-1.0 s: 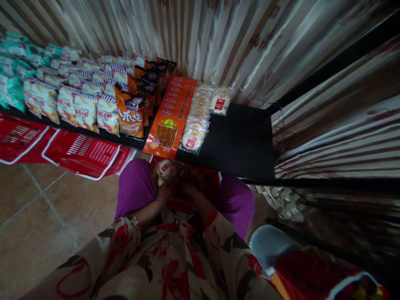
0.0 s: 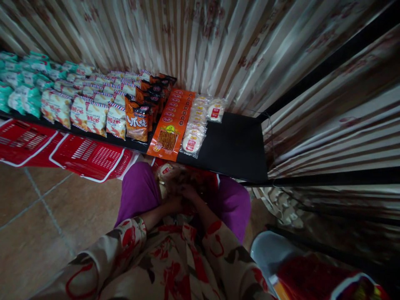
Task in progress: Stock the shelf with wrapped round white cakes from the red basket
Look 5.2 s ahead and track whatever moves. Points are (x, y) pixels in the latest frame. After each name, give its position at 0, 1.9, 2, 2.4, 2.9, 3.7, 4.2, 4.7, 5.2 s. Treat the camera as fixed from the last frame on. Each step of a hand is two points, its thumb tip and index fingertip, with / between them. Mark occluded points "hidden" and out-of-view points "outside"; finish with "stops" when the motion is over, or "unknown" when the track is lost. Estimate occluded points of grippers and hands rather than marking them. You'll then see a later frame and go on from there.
wrapped round white cake with red label: hidden (183, 188) (184, 189) (189, 184) (197, 179) (216, 165) (221, 158) (222, 151) (223, 143)
right hand: (179, 192)/(177, 191) (192, 184)/(187, 187) (193, 183)/(187, 185) (199, 184)/(194, 183) (205, 181)/(203, 175) (224, 167)/(224, 165) (229, 161)/(228, 160) (230, 154)/(230, 154) (230, 146)/(230, 146)

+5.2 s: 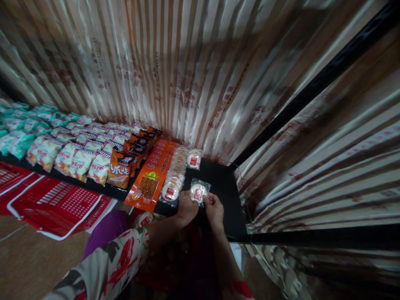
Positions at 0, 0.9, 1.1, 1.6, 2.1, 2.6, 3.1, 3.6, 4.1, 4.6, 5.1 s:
wrapped round white cake with red label: (199, 192) (197, 177) (196, 174) (195, 167) (194, 165) stops
left hand: (193, 201)/(193, 194) (198, 195)/(193, 180) (199, 193)/(195, 179) (197, 186)/(195, 173) (196, 182)/(195, 170) (197, 180)/(195, 169) (197, 179)/(195, 169) (198, 180)/(197, 170) (203, 194)/(201, 187) (191, 239)/(192, 221) (154, 278)/(162, 270)
right hand: (204, 196)/(206, 195) (203, 179)/(204, 179) (203, 176)/(203, 176) (201, 170)/(201, 170) (200, 168)/(201, 167) (200, 166)/(200, 166) (199, 167)/(200, 167) (200, 167)/(201, 166) (205, 180)/(204, 178) (192, 217)/(190, 212) (161, 252)/(158, 246)

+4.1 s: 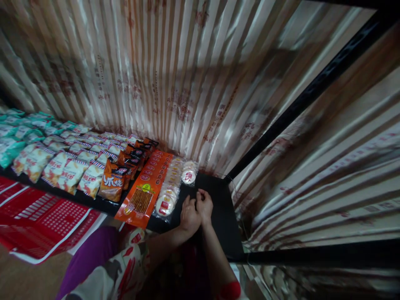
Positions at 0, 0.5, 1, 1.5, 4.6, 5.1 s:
left hand: (197, 208)/(195, 201) (183, 259)/(185, 238) outside/(151, 299) (136, 293)/(145, 284) (130, 281)/(140, 258) (136, 275)/(145, 261)
right hand: (199, 193)/(198, 191) (186, 234)/(183, 228) (151, 275)/(148, 268) (144, 271)/(140, 270) (147, 267)/(143, 270) unknown

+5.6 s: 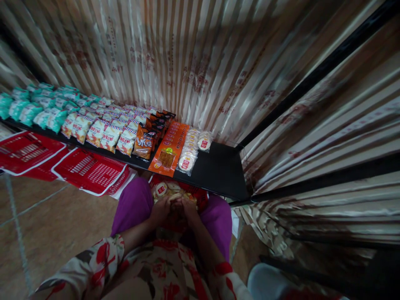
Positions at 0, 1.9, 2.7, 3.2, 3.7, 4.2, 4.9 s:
wrapped round white cake with red label: (176, 197) (180, 196) (194, 190) (200, 186) (205, 181) (207, 176) (210, 168)
left hand: (168, 202)/(173, 198) (175, 204)/(177, 203) (184, 196)/(187, 194) (189, 190)/(192, 188) (195, 184)/(197, 183) (196, 179)/(198, 176) (202, 176)/(203, 171)
right hand: (181, 198)/(177, 202) (185, 200)/(185, 199) (200, 194)/(199, 191) (206, 189)/(207, 187) (211, 182)/(210, 181) (213, 178)/(213, 177) (214, 171)/(215, 171)

